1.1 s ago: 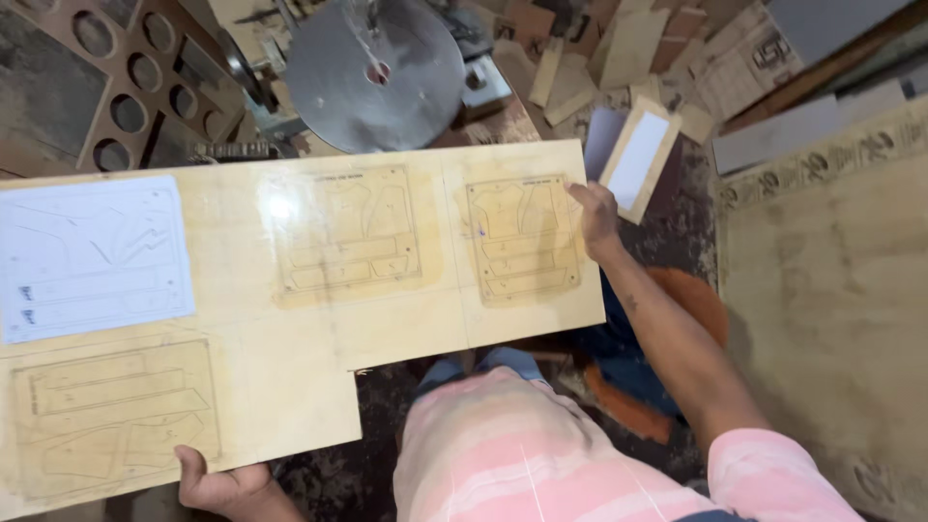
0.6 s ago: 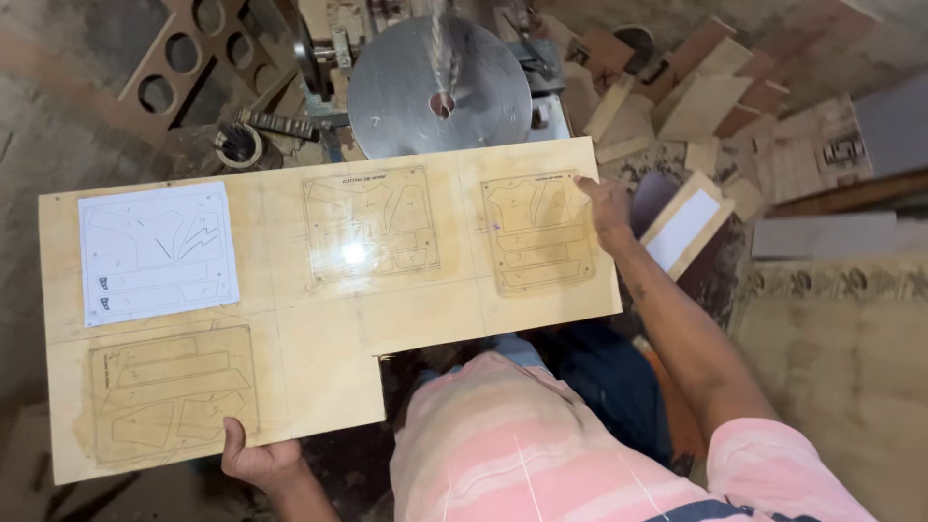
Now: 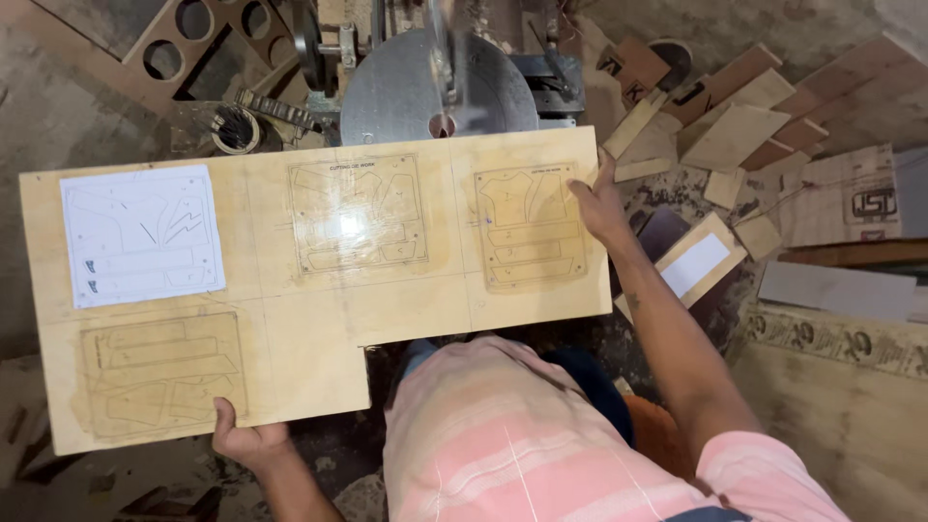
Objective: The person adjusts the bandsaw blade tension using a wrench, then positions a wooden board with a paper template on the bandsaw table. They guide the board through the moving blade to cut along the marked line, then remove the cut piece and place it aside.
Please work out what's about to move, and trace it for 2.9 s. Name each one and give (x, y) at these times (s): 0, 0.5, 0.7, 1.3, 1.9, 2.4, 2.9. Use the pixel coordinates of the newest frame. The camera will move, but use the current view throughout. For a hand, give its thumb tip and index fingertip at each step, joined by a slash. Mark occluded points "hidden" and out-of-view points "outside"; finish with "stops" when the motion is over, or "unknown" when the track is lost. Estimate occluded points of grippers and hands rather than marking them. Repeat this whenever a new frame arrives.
large notched plywood board with paper templates: (316, 276) (310, 276) (312, 280) (318, 283) (310, 270) (308, 254) (310, 254)
left hand: (220, 396)/(213, 372) (212, 389)/(204, 365) (216, 390)/(211, 368) (223, 393)/(220, 370) (221, 386)/(216, 366) (209, 368)/(199, 349) (215, 372)/(208, 352)
right hand: (571, 177)/(599, 150) (558, 178)/(584, 136) (557, 177)/(585, 136) (561, 173)/(586, 132) (562, 168)/(589, 130) (563, 171)/(592, 134) (563, 163)/(590, 123)

